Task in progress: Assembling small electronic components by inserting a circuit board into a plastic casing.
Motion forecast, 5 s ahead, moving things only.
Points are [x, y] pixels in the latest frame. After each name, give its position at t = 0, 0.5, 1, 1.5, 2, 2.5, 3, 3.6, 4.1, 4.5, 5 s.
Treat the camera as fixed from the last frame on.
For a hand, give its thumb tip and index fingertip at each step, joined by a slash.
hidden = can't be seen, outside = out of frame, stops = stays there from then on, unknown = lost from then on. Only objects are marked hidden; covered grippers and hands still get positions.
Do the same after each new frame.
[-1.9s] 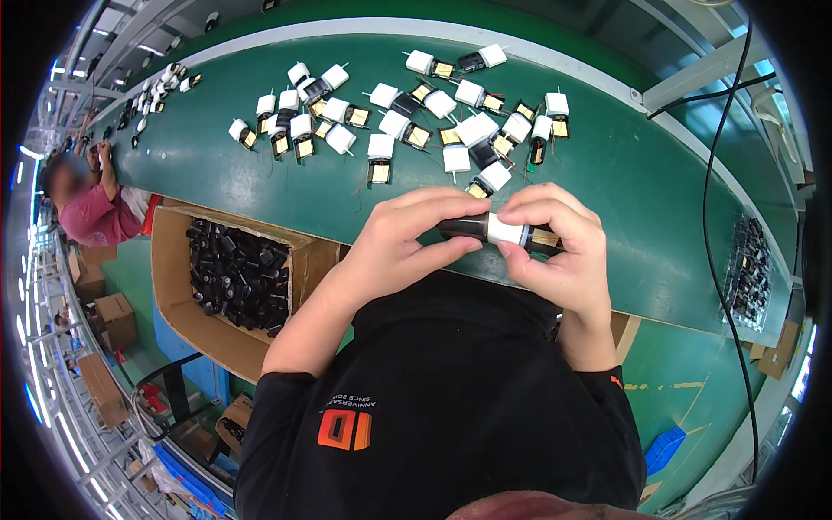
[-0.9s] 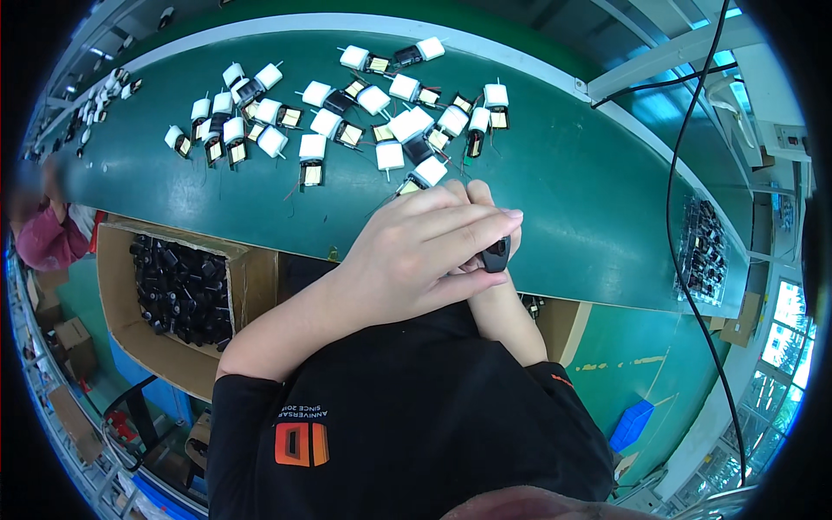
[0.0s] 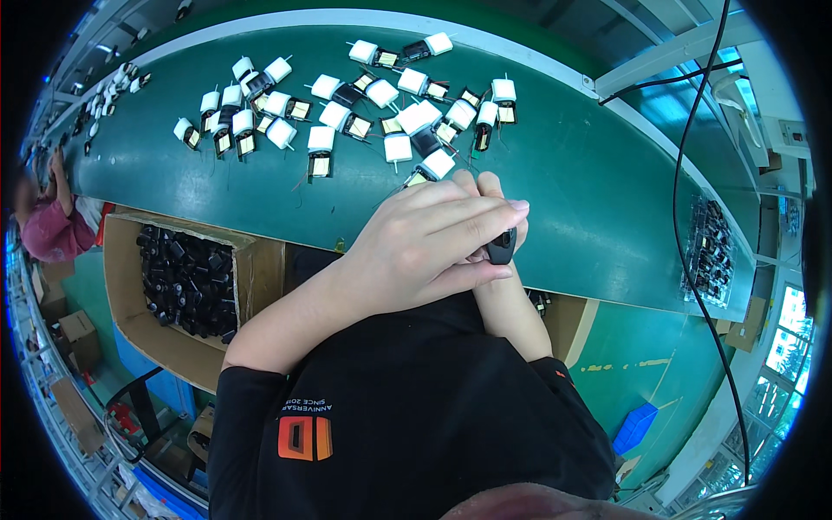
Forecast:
dark translucent plastic casing: [502, 243] [500, 244] [475, 230] [492, 211] [493, 210] [497, 220] hidden hidden hidden hidden hidden
white-capped battery and circuit module: hidden hidden hidden [452, 181] [461, 191] [464, 202] hidden hidden hidden hidden hidden
dark translucent plastic casing: hidden hidden hidden hidden hidden hidden hidden hidden [216, 192] [376, 175] [421, 184]
white-capped battery and circuit module: [504, 99] [504, 99] [504, 99] [504, 99] [504, 99] [504, 99] [504, 99] [527, 92] [490, 126] [462, 181] [487, 187]
left hand: [489, 270]/[519, 211] [498, 266]/[516, 211] [472, 257]/[494, 195] [472, 245]/[477, 127] [489, 258]/[471, 155] [484, 276]/[474, 166] [216, 238]/[216, 232] [251, 260]/[248, 252] [189, 195]/[211, 148] [368, 178]/[379, 139] [436, 207]/[439, 163]
right hand: [517, 225]/[502, 209] [515, 222]/[499, 211] [516, 223]/[505, 172] [500, 241]/[467, 164] [505, 232]/[473, 180] [516, 251]/[480, 196] [564, 294]/[565, 287] [511, 90]/[523, 87] [517, 146]/[518, 111] [447, 207]/[458, 171] [469, 202]/[478, 178]

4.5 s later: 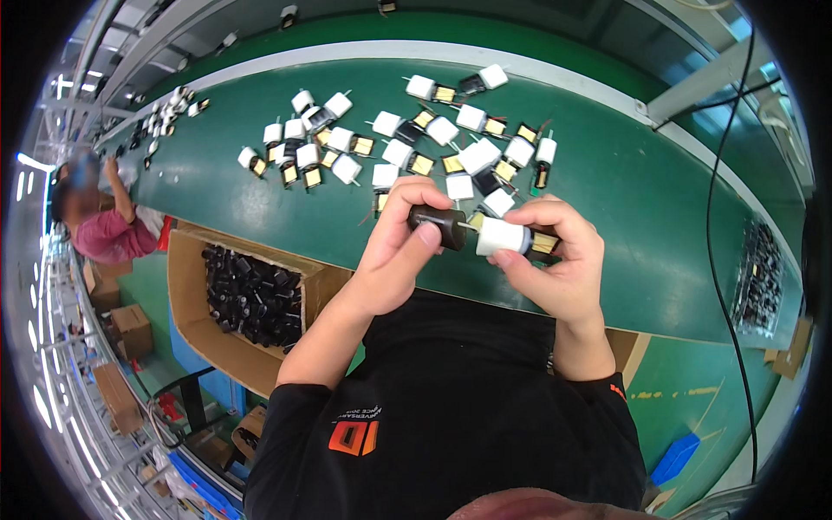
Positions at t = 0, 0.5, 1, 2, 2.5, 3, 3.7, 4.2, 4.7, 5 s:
dark translucent plastic casing: [438, 226] [480, 230] [490, 235] [564, 260] [555, 260] [558, 264] [560, 259] [539, 248] [570, 251] [560, 255]
white-capped battery and circuit module: [515, 239] [538, 241] [541, 244] hidden hidden hidden hidden hidden [534, 225] [530, 233]
left hand: [431, 230]/[440, 191] [493, 251]/[497, 211] [497, 252]/[505, 214] [549, 279]/[578, 227] [542, 284]/[572, 230] [548, 288]/[574, 237] [554, 287]/[573, 236] [530, 269]/[556, 226] [551, 290]/[538, 190] [549, 290]/[537, 204]
right hand: [503, 256]/[513, 224] [524, 249]/[533, 227] [530, 248]/[532, 228] [566, 232]/[555, 216] [559, 232]/[546, 214] [562, 243]/[556, 225] [567, 245]/[561, 225] [568, 256]/[574, 204] [575, 282]/[557, 200] [567, 288]/[577, 225]

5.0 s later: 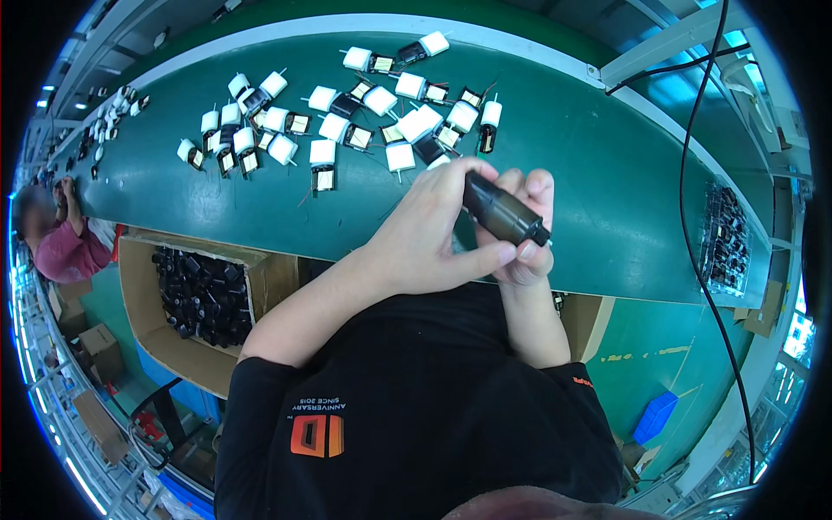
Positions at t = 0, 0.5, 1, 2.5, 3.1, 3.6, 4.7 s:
dark translucent plastic casing: hidden hidden hidden [403, 216] [420, 206] [444, 196] [513, 231]
white-capped battery and circuit module: hidden outside outside [474, 213] [482, 202] [489, 193] hidden
left hand: [505, 257]/[485, 165] [211, 264]/[213, 261] [260, 282]/[252, 274] [397, 237]/[408, 192] [430, 222]/[440, 180] [445, 227]/[448, 159] [512, 258]/[521, 198]
right hand: [524, 253]/[530, 186] [587, 255]/[589, 255] outside [460, 232]/[462, 203] [464, 219]/[470, 193] [481, 210]/[483, 180] [519, 202]/[505, 189]

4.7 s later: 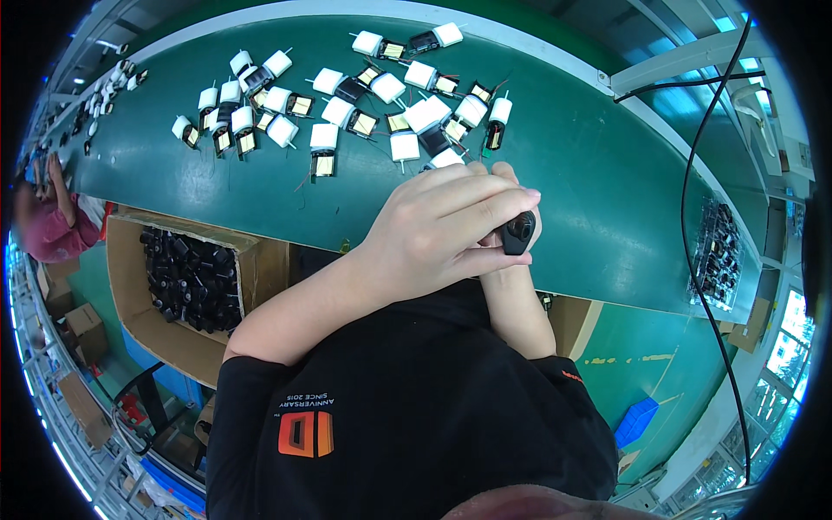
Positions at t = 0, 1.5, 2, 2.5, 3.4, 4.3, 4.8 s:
dark translucent plastic casing: [517, 231] [519, 214] [565, 336] hidden hidden hidden hidden
white-capped battery and circuit module: hidden [477, 183] [555, 309] hidden hidden hidden hidden
dark translucent plastic casing: hidden hidden hidden hidden [265, 179] [415, 192] [422, 189]
white-capped battery and circuit module: hidden hidden outside outside [499, 172] [486, 201] [488, 194]
left hand: [515, 258]/[531, 200] [493, 256]/[485, 135] [307, 226]/[283, 167] [246, 247]/[246, 240] [239, 201]/[251, 140] [410, 210]/[417, 161] [424, 212]/[432, 163]
right hand: [523, 201]/[511, 188] [530, 245]/[495, 163] [563, 354]/[556, 311] [556, 45]/[558, 42] [503, 184]/[509, 140] [468, 214]/[472, 182] [468, 214]/[473, 180]

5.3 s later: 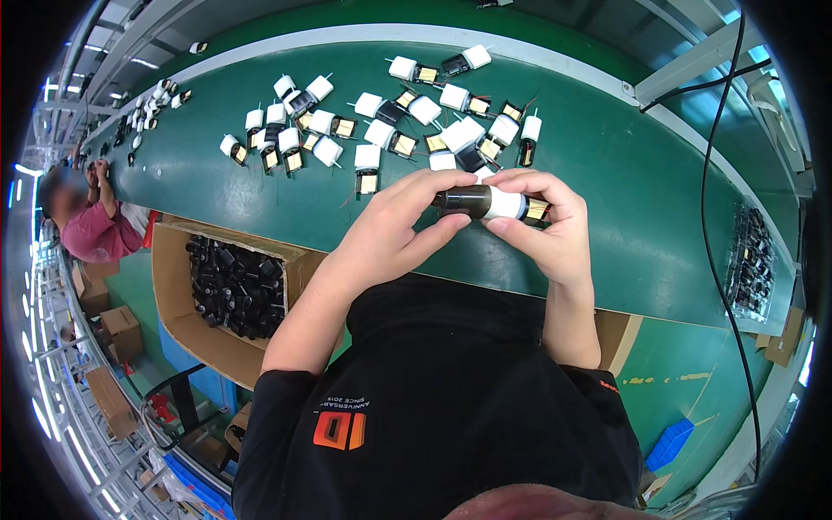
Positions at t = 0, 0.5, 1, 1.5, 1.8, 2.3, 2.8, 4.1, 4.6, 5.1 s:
dark translucent plastic casing: [464, 201] [479, 214] [540, 241] [536, 242] [537, 243] [519, 231] [518, 234] [617, 353] hidden hidden
white-capped battery and circuit module: [519, 207] [519, 207] hidden hidden hidden hidden [500, 187] [612, 328] hidden hidden
left hand: [461, 222]/[470, 178] [483, 241]/[494, 188] [532, 267]/[556, 211] [527, 267]/[553, 210] [528, 266]/[555, 210] [512, 263]/[546, 203] [508, 268]/[506, 151] [344, 233]/[318, 164] [283, 258]/[289, 250] [323, 295]/[328, 285]
right hand: [495, 225]/[503, 193] [509, 217]/[509, 189] [554, 223]/[542, 197] [544, 223]/[537, 203] [555, 230]/[541, 204] [532, 246]/[524, 169] [537, 259]/[524, 178] [609, 361]/[609, 329] [613, 105]/[614, 105] [587, 33]/[596, 19]

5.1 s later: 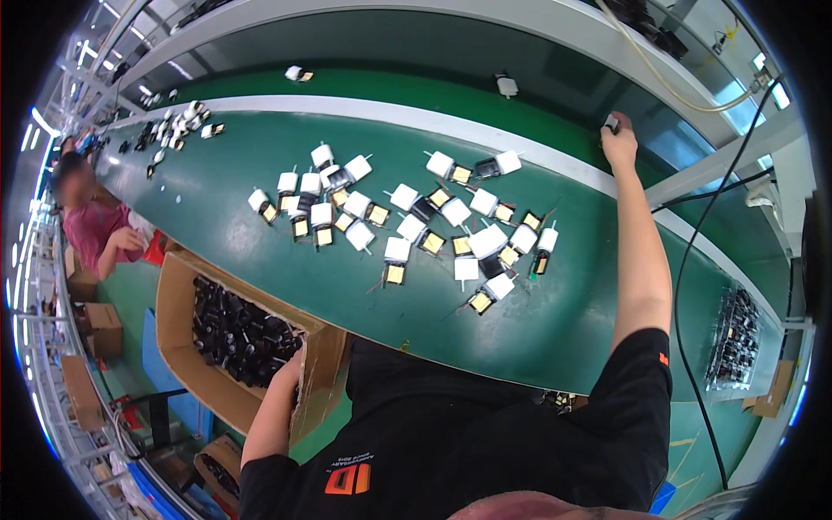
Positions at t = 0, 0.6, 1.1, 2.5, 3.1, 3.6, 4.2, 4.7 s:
dark translucent plastic casing: hidden [312, 328] [450, 316] [478, 332] [540, 347] [546, 348] [545, 348] [540, 339]
white-capped battery and circuit module: [612, 123] [558, 290] [514, 337] [522, 339] hidden hidden hidden hidden
left hand: [324, 356]/[329, 347] [319, 331]/[290, 320] [456, 335]/[467, 302] [486, 353]/[505, 307] [536, 370]/[551, 328] [545, 367]/[553, 334] [542, 370]/[554, 337] [533, 355]/[552, 320]
right hand: [602, 131]/[612, 115] [577, 291]/[560, 263] [509, 346]/[515, 312] [509, 341]/[513, 323] [547, 322]/[539, 315] [547, 325]/[539, 311] [556, 327]/[545, 314] [571, 330]/[546, 286]

